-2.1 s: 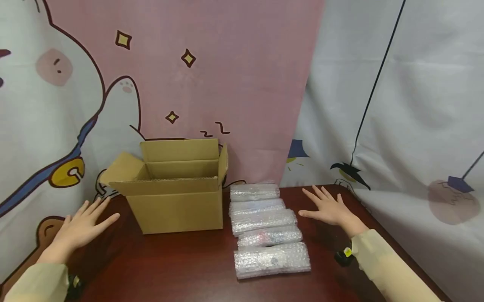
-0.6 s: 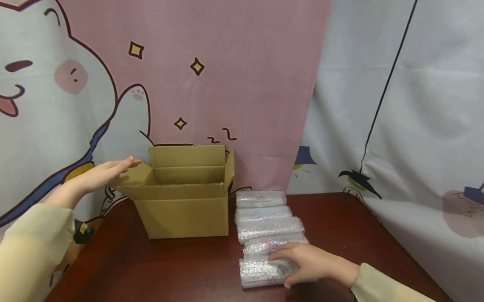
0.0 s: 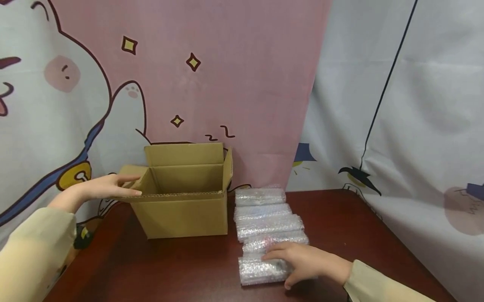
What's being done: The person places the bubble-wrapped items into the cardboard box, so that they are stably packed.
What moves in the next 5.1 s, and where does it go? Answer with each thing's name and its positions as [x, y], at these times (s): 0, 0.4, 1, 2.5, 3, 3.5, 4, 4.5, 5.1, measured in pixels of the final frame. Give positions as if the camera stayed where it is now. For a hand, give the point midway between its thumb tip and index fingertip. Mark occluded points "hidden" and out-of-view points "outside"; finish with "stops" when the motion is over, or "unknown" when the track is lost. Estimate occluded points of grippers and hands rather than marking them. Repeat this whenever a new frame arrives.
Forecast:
bubble-wrapped white item: [276, 268] [277, 269] [278, 270] [271, 213] [263, 201] [253, 181] [240, 170] [227, 165] [206, 163]
left hand: [144, 185] [145, 195] [144, 194] [145, 196] stops
right hand: [279, 274] [279, 273] [280, 273] [272, 216] [263, 203] [253, 183] [240, 171] [227, 165] [207, 163]

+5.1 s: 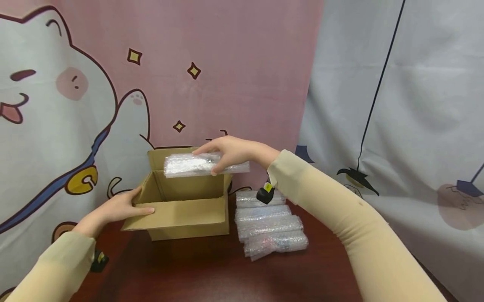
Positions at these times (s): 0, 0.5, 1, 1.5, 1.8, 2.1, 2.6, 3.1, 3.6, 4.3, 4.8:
bubble-wrapped white item: [206, 164] [193, 166] [185, 175] [183, 183] [184, 186] [185, 188] [186, 192] [186, 193] [186, 193] hidden hidden
right hand: [207, 164] [194, 166] [186, 174] [184, 182] [185, 186] [185, 188] [186, 192] [187, 193] [188, 193] [187, 192] [194, 182]

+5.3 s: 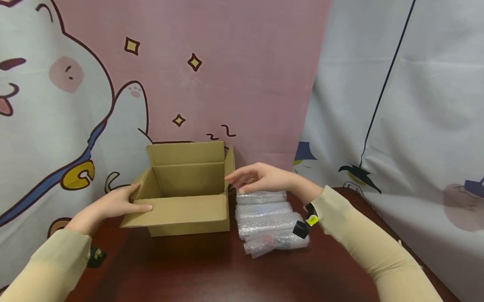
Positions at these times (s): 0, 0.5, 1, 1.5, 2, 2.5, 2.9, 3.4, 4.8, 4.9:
bubble-wrapped pink and blue item: [277, 242] [277, 242] [277, 242] [277, 241] [277, 242] [277, 244] [277, 244] [277, 235] [278, 202] [277, 199]
right hand: [237, 188] [266, 223] [275, 237] [276, 240] [277, 243] [278, 246] [278, 245] [277, 236] [275, 202] [273, 198]

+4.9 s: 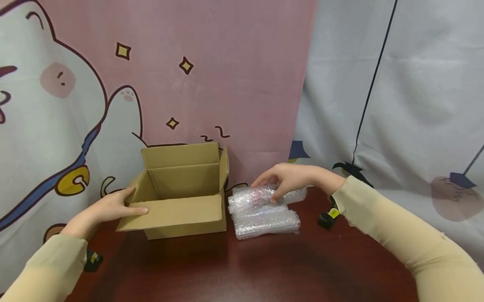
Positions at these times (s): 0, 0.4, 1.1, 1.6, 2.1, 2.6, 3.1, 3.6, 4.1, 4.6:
bubble-wrapped pink and blue item: [267, 197] [252, 182] [216, 165] [199, 160] [188, 162] [183, 164] [183, 166] [182, 171] stops
right hand: [266, 197] [252, 181] [217, 162] [199, 158] [188, 159] [183, 163] [185, 164] [185, 170] stops

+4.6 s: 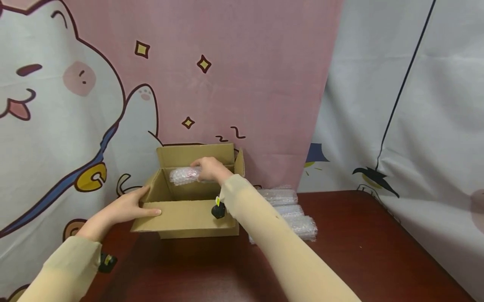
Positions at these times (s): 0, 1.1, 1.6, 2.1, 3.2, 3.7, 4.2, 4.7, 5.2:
bubble-wrapped pink and blue item: [197, 174] [206, 198] stops
bubble-wrapped pale item: [291, 228] [291, 228] [291, 228] [291, 228] [291, 228] [291, 228] [288, 239] [289, 235] [288, 235]
right hand: [199, 174] [198, 174] [196, 166] [209, 170] [279, 217] [282, 227] [279, 231] stops

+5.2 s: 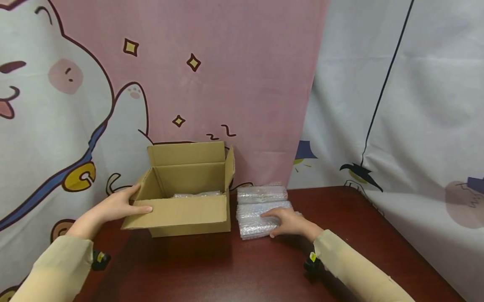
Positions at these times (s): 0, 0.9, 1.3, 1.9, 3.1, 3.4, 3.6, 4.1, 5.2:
bubble-wrapped pale item: [272, 225] [273, 216] [274, 205] [278, 192] [276, 146] [266, 146] [258, 145] [231, 148] [185, 160]
right hand: [270, 227] [272, 216] [274, 203] [276, 188] [271, 145] [261, 143] [252, 144] [227, 145] [184, 157]

